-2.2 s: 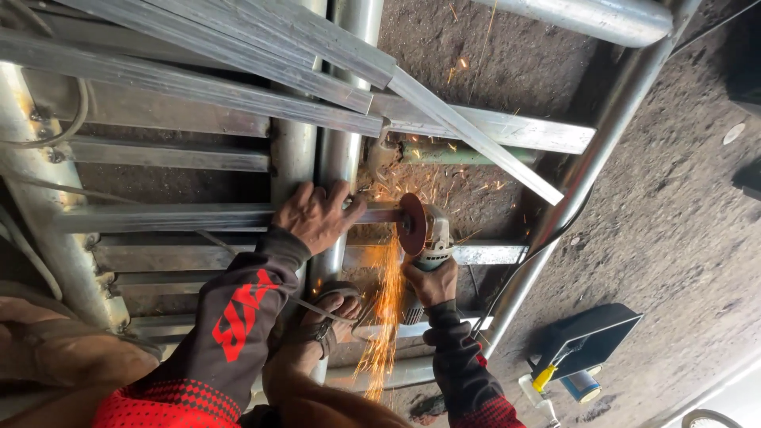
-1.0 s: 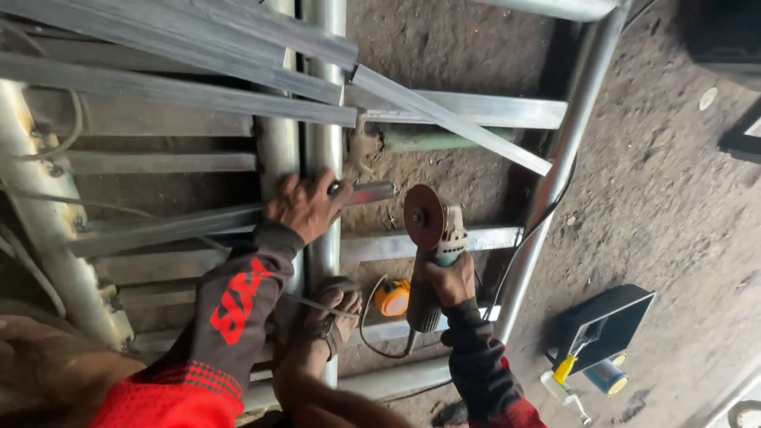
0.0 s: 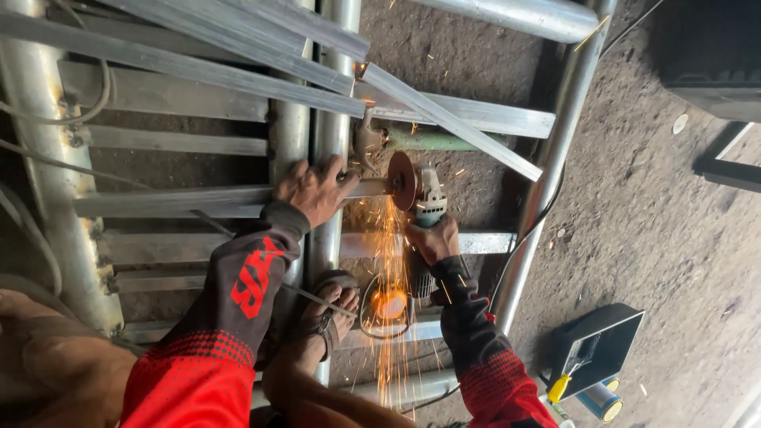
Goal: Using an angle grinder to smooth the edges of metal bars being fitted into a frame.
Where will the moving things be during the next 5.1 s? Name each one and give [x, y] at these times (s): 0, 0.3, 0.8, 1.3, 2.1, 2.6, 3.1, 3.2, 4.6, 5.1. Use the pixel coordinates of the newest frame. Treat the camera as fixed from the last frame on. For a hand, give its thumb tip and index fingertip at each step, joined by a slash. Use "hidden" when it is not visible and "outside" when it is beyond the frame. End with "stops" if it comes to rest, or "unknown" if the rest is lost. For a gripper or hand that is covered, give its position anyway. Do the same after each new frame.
angle grinder: [426, 216] [423, 241] [441, 268] [427, 250] [427, 250] [430, 245] [425, 242] [425, 242] [426, 229] [423, 213]
square metal bar: [233, 197] [235, 194] [211, 198] [223, 186] [222, 189] [226, 187] [223, 188] [225, 187] [256, 225] [272, 224]
left hand: [347, 192]/[337, 176] [350, 188]/[340, 173] [337, 193]/[332, 179] [340, 191]/[325, 177] [341, 192]/[325, 177] [345, 195]/[327, 180] [348, 185]/[322, 189] [348, 190]/[324, 188] [334, 189]/[351, 168] [340, 187]/[354, 167]
right hand: [401, 223]/[419, 221] [403, 247]/[418, 242] [414, 275]/[432, 268] [402, 262]/[421, 251] [403, 260]/[422, 248] [407, 256]/[425, 245] [404, 253]/[420, 245] [403, 253]/[419, 244] [402, 238]/[415, 232] [399, 222]/[412, 221]

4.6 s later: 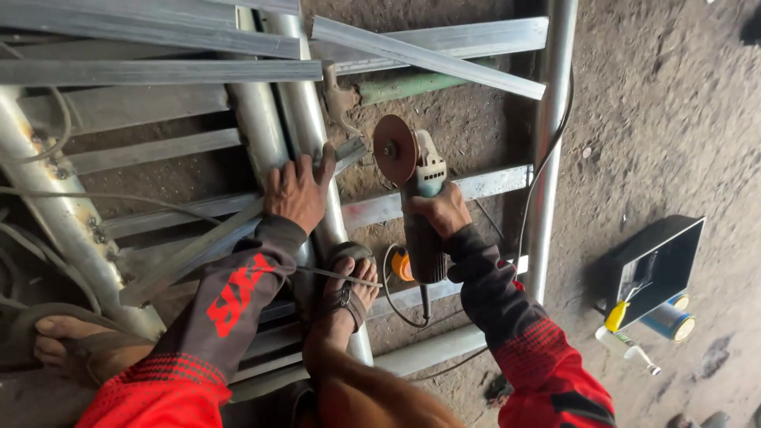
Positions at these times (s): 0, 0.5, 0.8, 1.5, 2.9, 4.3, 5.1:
angle grinder: [424, 191] [418, 175] [418, 173] [425, 172] [429, 175] [426, 222] [423, 224]
square metal bar: [244, 220] [256, 217] [257, 215] [257, 216] [246, 221] [201, 182] [196, 175]
left hand: [316, 168]/[328, 142] [320, 164]/[330, 141] [322, 164]/[331, 139] [329, 165]/[330, 145] [338, 165]/[323, 173] [334, 176]/[315, 162] [337, 184]/[317, 165]
right hand: [399, 205]/[415, 196] [392, 189]/[409, 185] [392, 186]/[410, 181] [399, 187]/[415, 182] [402, 197]/[417, 190] [403, 237]/[420, 226] [399, 239]/[417, 222]

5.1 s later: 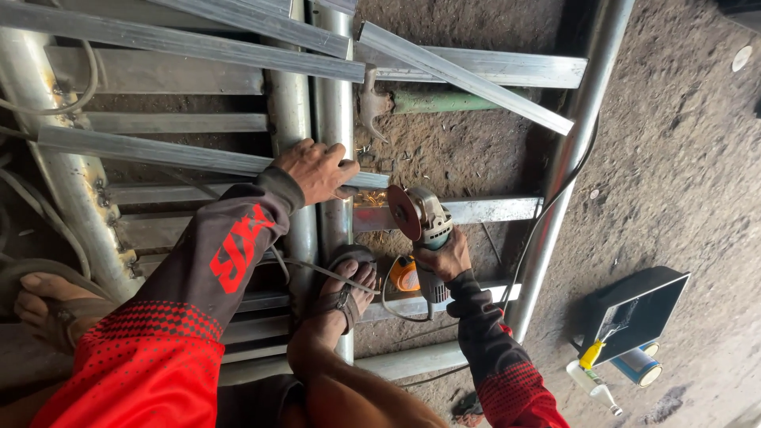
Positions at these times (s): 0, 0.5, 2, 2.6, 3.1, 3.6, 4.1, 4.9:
angle grinder: [432, 239] [431, 238] [437, 229] [457, 248] [445, 243] [435, 228] stops
square metal bar: [214, 160] [217, 162] [219, 170] [342, 124] [220, 162] [217, 157] [221, 157] [227, 157]
left hand: [353, 188]/[335, 167] [354, 189]/[337, 168] [351, 180]/[339, 160] [362, 154]/[325, 104] [350, 169]/[350, 143] [340, 161]/[335, 149] [338, 159]/[336, 149] [349, 160]/[343, 148]
right hand: [407, 251]/[425, 236] [406, 250]/[424, 236] [407, 234]/[429, 227] [430, 256]/[447, 250] [415, 257]/[435, 246] [411, 240]/[430, 227] stops

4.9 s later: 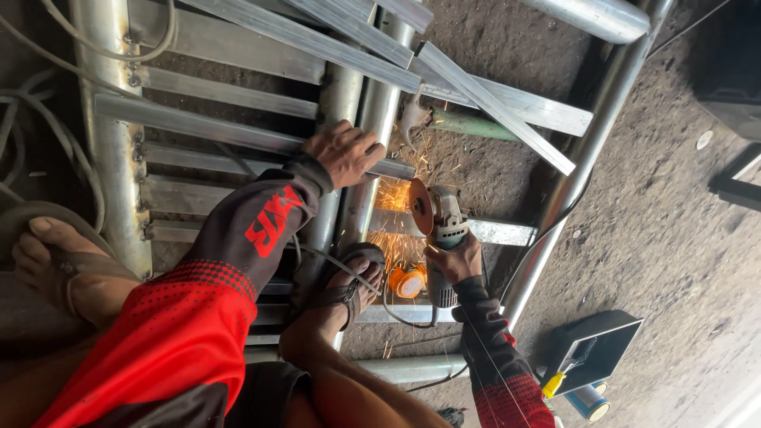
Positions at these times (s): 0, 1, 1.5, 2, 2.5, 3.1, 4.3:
angle grinder: [446, 237] [447, 230] [444, 228] [450, 239] [446, 210] [450, 198] [454, 198]
square metal bar: [254, 138] [256, 138] [255, 138] [256, 155] [290, 197] [301, 194] [291, 194]
left hand: [368, 164]/[368, 150] [375, 166]/[369, 154] [379, 167]/[367, 153] [375, 162]/[368, 149] [374, 166]/[370, 148] [370, 164]/[372, 159] [381, 162]/[371, 167]
right hand: [423, 244]/[443, 239] [423, 239]/[443, 233] [420, 234]/[436, 232] [423, 238]/[441, 231] [421, 217]/[434, 213] [426, 204]/[437, 205] [429, 204]/[442, 207]

